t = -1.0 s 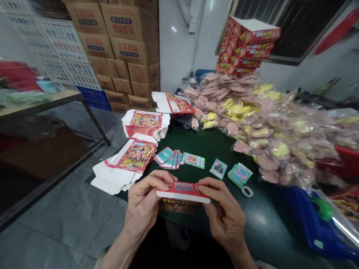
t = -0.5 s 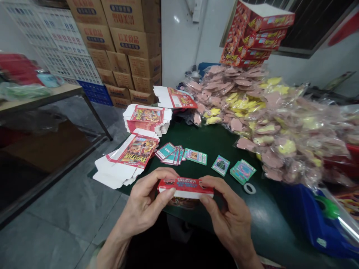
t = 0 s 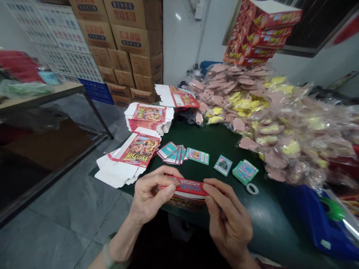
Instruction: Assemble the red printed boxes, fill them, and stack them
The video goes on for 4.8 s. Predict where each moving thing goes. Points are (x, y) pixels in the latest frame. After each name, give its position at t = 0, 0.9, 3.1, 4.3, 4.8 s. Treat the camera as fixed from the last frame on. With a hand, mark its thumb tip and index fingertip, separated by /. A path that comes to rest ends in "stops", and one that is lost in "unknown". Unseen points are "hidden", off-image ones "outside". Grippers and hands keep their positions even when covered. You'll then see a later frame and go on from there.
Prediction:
red printed box: (188, 193) (189, 186) (195, 180) (195, 182) (354, 221)
left hand: (173, 188)/(179, 188) (183, 192)/(181, 173) (190, 180)/(185, 173) (189, 183)/(199, 171) (260, 192)/(271, 161)
right hand: (210, 199)/(204, 189) (199, 196)/(214, 182) (319, 250)/(315, 253) (184, 190)/(195, 175) (336, 241)/(338, 205)

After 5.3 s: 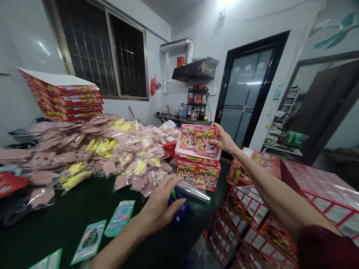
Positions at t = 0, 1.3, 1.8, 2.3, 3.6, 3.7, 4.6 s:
red printed box: (206, 140) (213, 141) stops
red printed box: (136, 165) hidden hidden hidden hidden hidden outside
left hand: (180, 197)/(185, 178) (144, 248)/(153, 209) unknown
right hand: (210, 140)/(215, 123) (180, 153)/(175, 146) outside unknown

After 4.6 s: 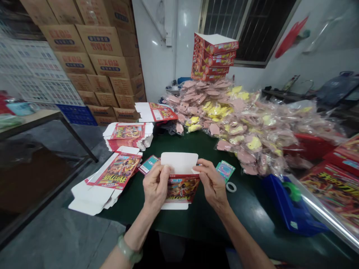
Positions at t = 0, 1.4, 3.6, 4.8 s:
red printed box: (179, 185) (181, 192) (177, 184) (169, 183)
left hand: (166, 170)/(171, 174) (173, 185)/(180, 185) (171, 183)/(165, 171) (157, 184)/(159, 172)
right hand: (200, 174)/(192, 171) (198, 188)/(195, 183) (292, 220)/(294, 230) (179, 193)/(180, 199)

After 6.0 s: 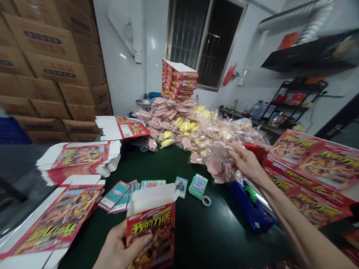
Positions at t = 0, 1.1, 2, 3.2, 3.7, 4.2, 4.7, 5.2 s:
red printed box: (151, 230) outside (147, 252) (101, 265) (99, 260) (102, 262) outside outside
yellow toy in clear bag: (229, 154) (198, 254) (152, 235) outside (87, 265) (92, 268) hidden hidden
a few teal picture cards: hidden hidden hidden (197, 190) (198, 186) (198, 190) (150, 175) (151, 182)
small pile of green-edged cards: (153, 184) (153, 184) (153, 184) (153, 184) (153, 184) (153, 184) (153, 184) (154, 198)
left hand: (151, 235)/(152, 226) outside outside/(143, 249) outside (102, 268)/(88, 268) outside outside outside
right hand: (228, 151)/(223, 146) (224, 242)/outside (173, 235)/(156, 238) (198, 206)/(194, 200) (200, 193)/(200, 193) (200, 195)/(201, 199) (152, 188)/(154, 181) (162, 191)/(159, 191)

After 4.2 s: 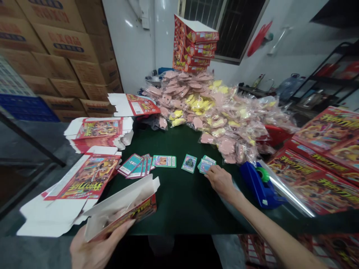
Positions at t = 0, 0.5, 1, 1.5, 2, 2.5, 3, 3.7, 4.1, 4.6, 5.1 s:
red printed box: (122, 211) (135, 234) (137, 232) (136, 234) (139, 232) (137, 225) (156, 205) (151, 206) (154, 202) (150, 203) (149, 209)
yellow toy in clear bag: (115, 214) hidden hidden hidden hidden (127, 231) hidden hidden hidden hidden hidden
a few teal picture cards: (205, 167) (160, 150) (161, 156) (171, 159) (172, 160) (173, 161) (197, 175) (167, 186) (153, 191) (152, 193) hidden
small pile of green-edged cards: (164, 161) (164, 161) (168, 168) (172, 163) stops
left hand: (129, 218)/(117, 217) (132, 239)/(130, 222) (132, 240)/(130, 222) (132, 241)/(131, 222) (131, 241)/(129, 221) (133, 233)/(130, 215) (152, 220)/(150, 209) (155, 224)/(154, 206) (142, 212)/(119, 202) (128, 198)/(131, 194) (122, 205)/(124, 208)
right hand: (208, 171)/(208, 175) (161, 161)/(163, 155) (171, 165)/(168, 165) (169, 173)/(175, 166) (170, 171)/(175, 168) (176, 162)/(174, 163) (207, 167)/(209, 159) (147, 224)/(153, 206) (176, 191)/(183, 175) (177, 191)/(172, 191) (178, 207)/(169, 200)

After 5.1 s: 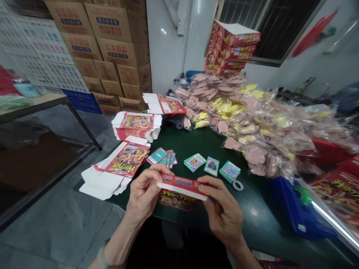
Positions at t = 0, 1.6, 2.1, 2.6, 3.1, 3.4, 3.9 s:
red printed box: (181, 192) (190, 184) (187, 184) (184, 183) (189, 185) (191, 188) (191, 188)
left hand: (161, 183)/(162, 186) (184, 189)/(182, 185) unknown
right hand: (204, 199)/(198, 189) (313, 202)/(307, 199) (321, 206)/(318, 209) (323, 223)/(319, 220) (261, 223)/(255, 221) (210, 193)/(234, 166) (198, 190)/(212, 171)

